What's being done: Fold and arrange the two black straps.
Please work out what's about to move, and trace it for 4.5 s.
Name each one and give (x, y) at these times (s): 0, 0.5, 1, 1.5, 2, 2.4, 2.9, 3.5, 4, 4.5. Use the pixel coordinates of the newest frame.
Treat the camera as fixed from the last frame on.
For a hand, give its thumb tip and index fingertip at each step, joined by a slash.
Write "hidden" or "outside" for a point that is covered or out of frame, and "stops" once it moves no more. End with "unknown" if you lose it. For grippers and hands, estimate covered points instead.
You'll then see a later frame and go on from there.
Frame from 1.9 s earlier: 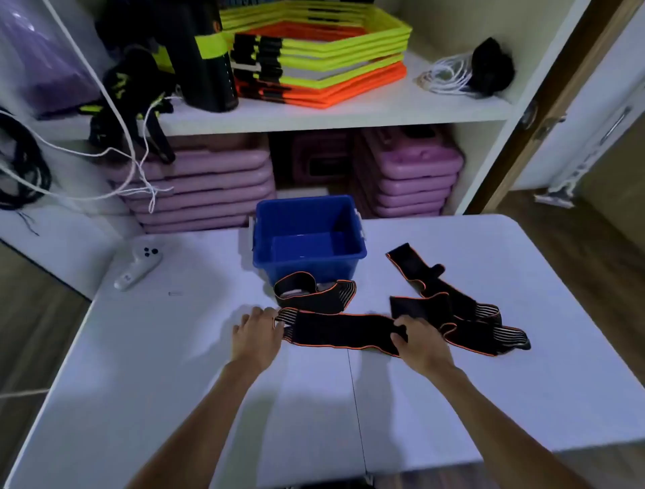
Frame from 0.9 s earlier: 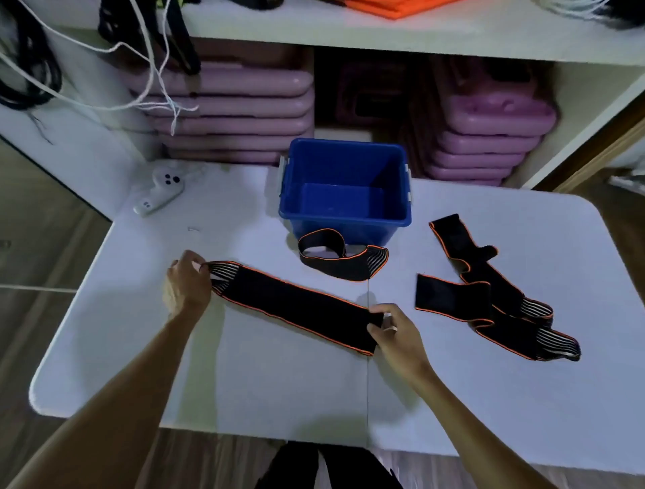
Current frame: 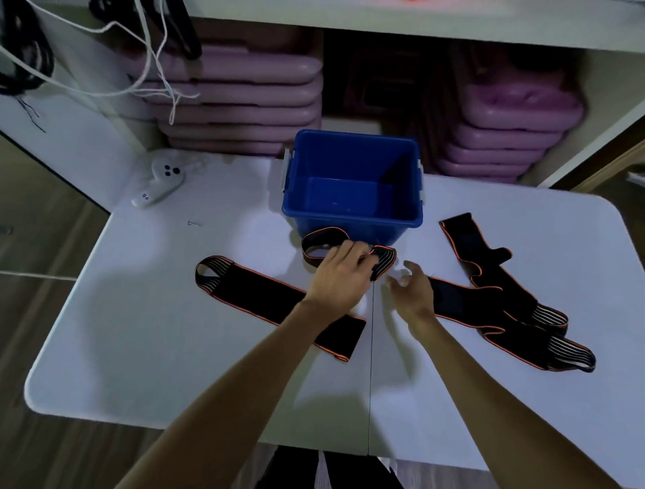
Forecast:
black strap with orange trim: (328, 242) (393, 254) (296, 255) (285, 306) (285, 308) (279, 306) (274, 299) (278, 301) (279, 301) (288, 308)
left hand: (363, 271)/(367, 261) (392, 256)/(394, 238) (245, 199)/(233, 192) (218, 278)/(210, 276) (209, 286)/(203, 290) (194, 267)/(197, 255) (207, 259)/(197, 249) (223, 301)/(253, 266) (220, 295)/(242, 256) (249, 324)/(275, 287)
right hand: (389, 277)/(404, 261) (376, 289)/(390, 268) (336, 301)/(333, 300) (332, 312)/(329, 308) (344, 308)/(337, 306) (333, 310)/(329, 307) (314, 365)/(316, 301) (320, 359)/(321, 297) (324, 366)/(328, 313) (321, 373)/(322, 313)

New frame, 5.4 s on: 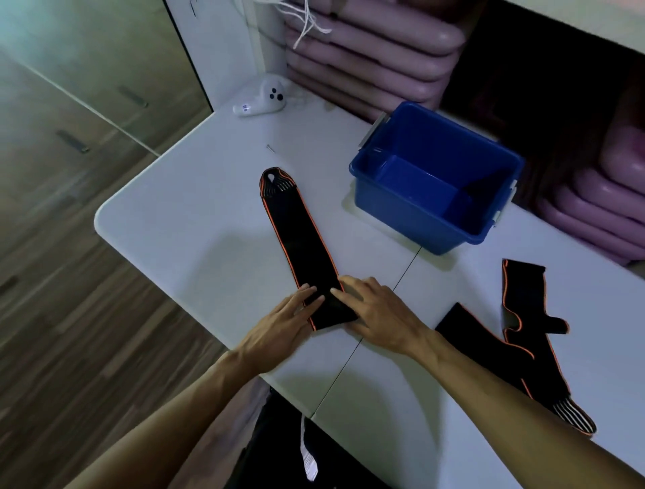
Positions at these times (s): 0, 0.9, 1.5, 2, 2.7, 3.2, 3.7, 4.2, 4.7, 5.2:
black strap with orange trim: (306, 249) (303, 246) (301, 242) (302, 242) (302, 239) (307, 248) (308, 249) (303, 234) (301, 239) (302, 242)
left hand: (310, 322)/(317, 295) (289, 193)/(265, 154) (273, 201)/(259, 188) (271, 213)/(260, 204) (310, 298)/(315, 282) (309, 304)/(313, 286) (308, 309)/(316, 292) (304, 278)/(306, 284) (296, 274)/(292, 272) (296, 268)/(293, 250)
right hand: (345, 324)/(337, 289) (304, 328)/(328, 268) (305, 324)/(327, 269) (298, 322)/(327, 272) (310, 302)/(334, 273) (339, 293)/(338, 282) (347, 308)/(334, 288) (337, 274)/(333, 265) (317, 262)/(327, 271) (318, 255)/(330, 270)

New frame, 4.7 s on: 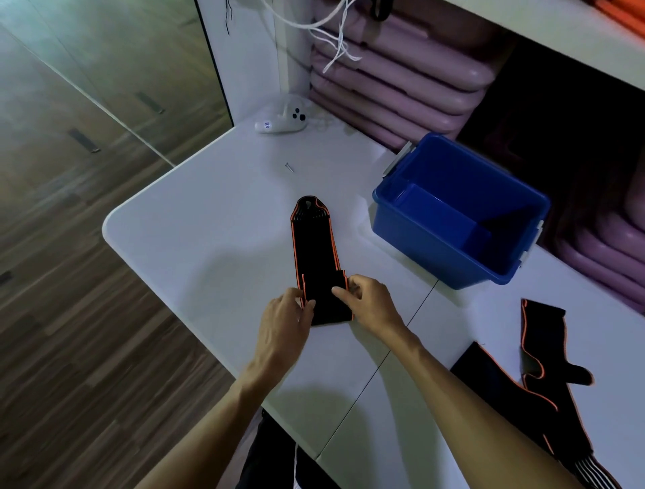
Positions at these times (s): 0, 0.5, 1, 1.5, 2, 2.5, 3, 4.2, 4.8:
black strap with orange trim: (317, 262) (317, 265) (319, 266) (320, 260) (324, 273) (321, 272) (322, 271) (339, 256) (373, 266)
left hand: (310, 299)/(305, 296) (310, 292)/(308, 273) (296, 304)/(312, 277) (313, 312)/(313, 278) (310, 264)/(298, 281) (296, 287)/(314, 266) (305, 310)/(311, 271) (317, 264)/(332, 243) (362, 284)/(370, 252)
right hand: (333, 288)/(342, 298) (334, 280)/(344, 297) (358, 312)/(339, 286) (343, 321)/(334, 279) (335, 275)/(339, 278) (345, 297)/(331, 273) (335, 299)/(331, 276) (347, 271)/(348, 241) (363, 284)/(379, 260)

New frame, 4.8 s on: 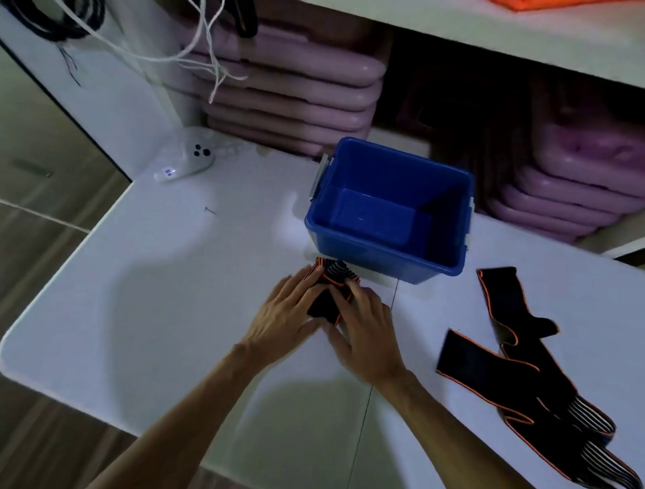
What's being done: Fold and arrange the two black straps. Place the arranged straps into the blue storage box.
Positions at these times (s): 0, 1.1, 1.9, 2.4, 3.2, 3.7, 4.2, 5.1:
black strap with orange trim: (331, 292) (330, 281) (324, 280) stops
black strap with orange trim: (526, 408) (526, 408) (632, 467) outside outside outside hidden hidden
black strap with orange trim: (532, 355) (532, 355) (532, 355) (532, 355) (563, 346) (497, 396) (521, 417) (486, 373)
left hand: (325, 318)/(323, 280) (318, 305)/(330, 282) (458, 391)/(464, 364) (438, 375)/(436, 352) (505, 286)/(493, 276) (421, 351)/(405, 354) (452, 423)/(461, 354) (409, 411)/(419, 355)
right hand: (326, 319)/(334, 286) (351, 315)/(361, 279) (605, 488)/(607, 469) (627, 479)/(630, 471) outside outside/(644, 467) outside (622, 380)/(608, 362)

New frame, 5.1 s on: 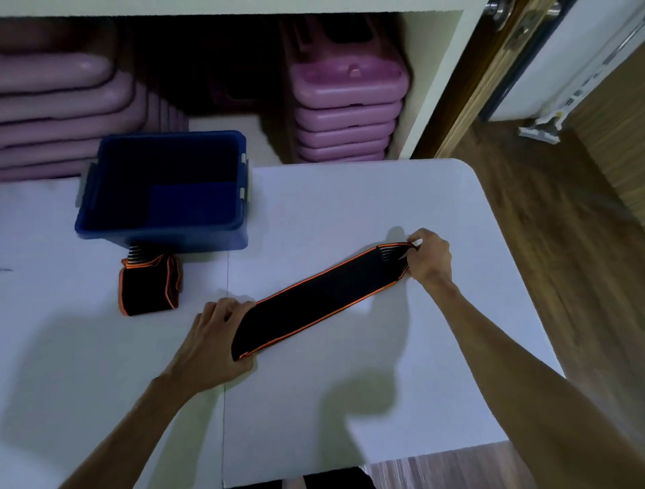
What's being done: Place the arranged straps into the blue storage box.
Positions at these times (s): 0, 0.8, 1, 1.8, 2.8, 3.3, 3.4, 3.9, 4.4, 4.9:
black strap with orange trim: (322, 296) (308, 307) (310, 307) (308, 300) (316, 290) (313, 297) (311, 305) (312, 305) (309, 312) (310, 312)
left hand: (252, 361)/(254, 309) (276, 435)/(275, 368) (249, 415)/(271, 369) (268, 365)/(276, 354) (274, 326)/(299, 308) (271, 363)/(299, 314) (272, 367)/(295, 330) (297, 305)/(275, 324) (289, 311)/(273, 325) (273, 358)/(294, 318)
right hand: (418, 252)/(409, 243) (348, 256)/(351, 226) (319, 377)/(306, 335) (300, 374)/(302, 355) (316, 335)/(324, 309) (302, 369)/(315, 322) (301, 375)/(312, 335) (322, 317)/(331, 310) (322, 342)/(327, 312) (314, 361)/(321, 325)

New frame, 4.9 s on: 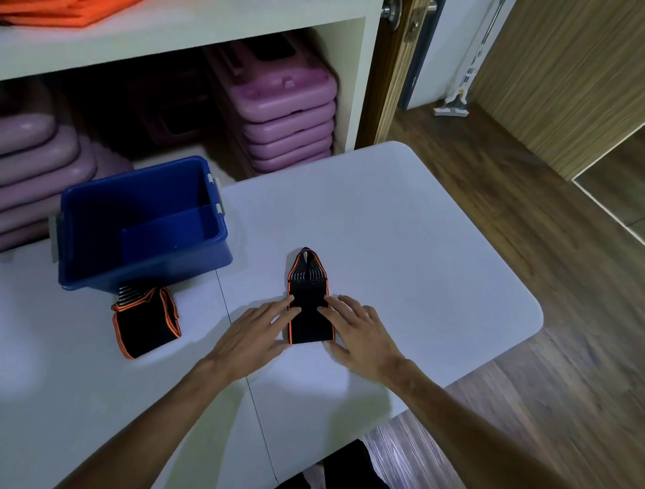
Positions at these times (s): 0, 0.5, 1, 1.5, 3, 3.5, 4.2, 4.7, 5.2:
black strap with orange trim: (308, 300) (307, 280) (307, 275) (307, 288) (309, 299) (292, 300) (126, 223) (136, 239) (83, 237)
left hand: (288, 351)/(297, 308) (286, 271)/(288, 279) (283, 288)/(293, 266) (281, 277)/(284, 293) (292, 285)/(284, 290) (277, 298)/(271, 285) (60, 220)/(53, 210) (64, 250)/(59, 229) (65, 299)/(64, 288)
right hand: (326, 341)/(322, 308) (320, 276)/(322, 270) (328, 289)/(313, 257) (331, 281)/(323, 273) (323, 291)/(311, 275) (315, 286)/(298, 273) (143, 212)/(126, 189) (161, 228)/(144, 218) (119, 222)/(113, 213)

